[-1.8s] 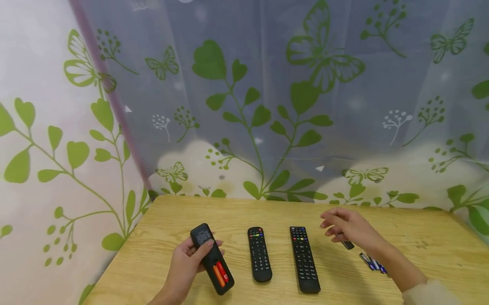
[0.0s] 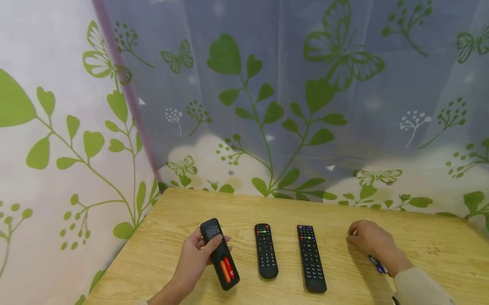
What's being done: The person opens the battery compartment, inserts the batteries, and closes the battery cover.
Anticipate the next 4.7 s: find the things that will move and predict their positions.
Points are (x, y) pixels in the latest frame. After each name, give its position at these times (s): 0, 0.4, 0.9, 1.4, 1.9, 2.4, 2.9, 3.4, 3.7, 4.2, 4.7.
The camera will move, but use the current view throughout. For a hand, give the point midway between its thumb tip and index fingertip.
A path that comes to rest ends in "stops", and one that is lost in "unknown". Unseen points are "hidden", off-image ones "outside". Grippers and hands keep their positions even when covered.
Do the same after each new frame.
long black battery cover: hidden hidden (356, 237) (349, 231) (269, 237) (238, 251) (233, 260) (233, 262) (233, 264) (234, 268) (235, 268)
right hand: (341, 232) (341, 234) (344, 236) (337, 221) (263, 232) (235, 244) (230, 250) (228, 252) (229, 252) (237, 254) (237, 256)

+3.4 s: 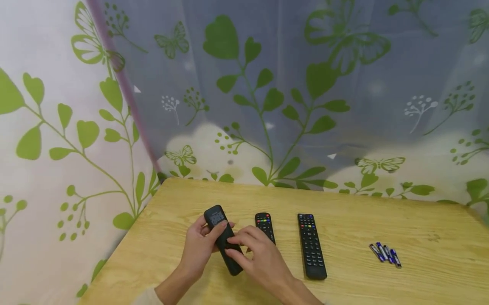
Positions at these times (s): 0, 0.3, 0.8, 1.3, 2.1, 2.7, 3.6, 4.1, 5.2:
black remote with white buttons: (224, 240) (224, 240) (225, 241) (227, 241) (226, 240) (225, 235) (223, 228) (221, 232) (222, 238)
left hand: (226, 214) (226, 214) (227, 214) (229, 215) (228, 214) (224, 211) (215, 209) (215, 213) (217, 224)
right hand: (227, 242) (229, 242) (236, 244) (237, 246) (238, 245) (233, 244) (224, 233) stops

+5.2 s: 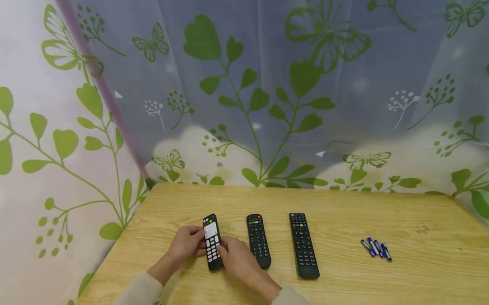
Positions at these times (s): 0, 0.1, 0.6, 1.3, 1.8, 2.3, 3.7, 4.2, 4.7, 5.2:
rounded black remote: (258, 241) (258, 241) (258, 241) (258, 241) (258, 241) (258, 241) (258, 241) (270, 244) stops
left hand: (208, 228) (208, 228) (208, 227) (209, 230) (204, 226) (211, 212) (250, 218) (251, 221) (253, 224) (256, 222)
right hand: (218, 238) (218, 239) (218, 242) (220, 245) (220, 249) (240, 227) (270, 225) (268, 229) stops

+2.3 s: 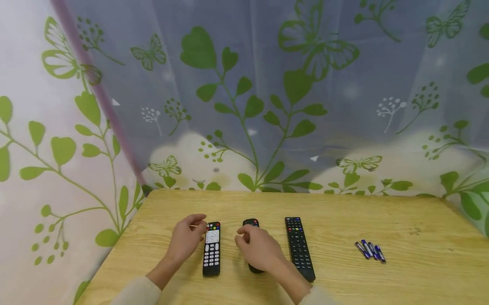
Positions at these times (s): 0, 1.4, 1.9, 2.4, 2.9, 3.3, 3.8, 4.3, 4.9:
rounded black remote: (251, 225) (251, 225) (261, 242) (260, 241) (261, 241) (259, 238) (255, 240) (252, 236) (249, 224)
left hand: (208, 217) (247, 222) (247, 225) (250, 228) (252, 226) (252, 223) (250, 222) (248, 211) (248, 197)
right hand: (236, 231) (266, 228) (264, 233) (260, 236) (262, 236) (261, 234) (261, 232) (275, 227) (274, 226)

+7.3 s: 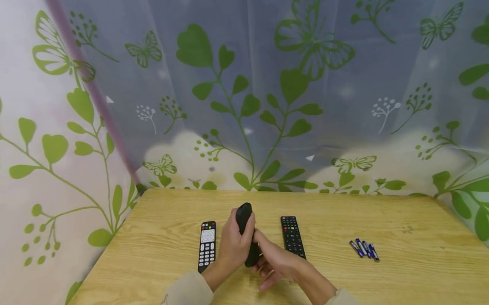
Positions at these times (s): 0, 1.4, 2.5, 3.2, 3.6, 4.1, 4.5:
left hand: (252, 212) (249, 210) (242, 206) (250, 211) (246, 207) (242, 202) (249, 207)

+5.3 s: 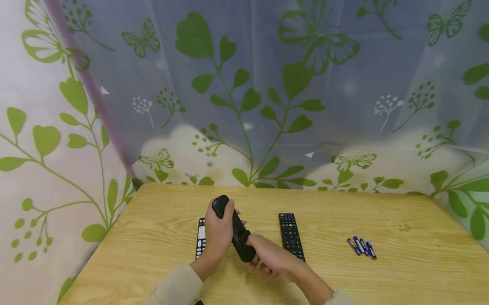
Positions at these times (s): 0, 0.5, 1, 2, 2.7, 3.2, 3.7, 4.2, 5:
short rounded black battery cover: (245, 243) (247, 242) (249, 244) (253, 244) (299, 235) (369, 223) (390, 236) (389, 238) hidden
right hand: (245, 240) (247, 230) (245, 233) (248, 241) (291, 230) (355, 218) (377, 230) (375, 231) (352, 231)

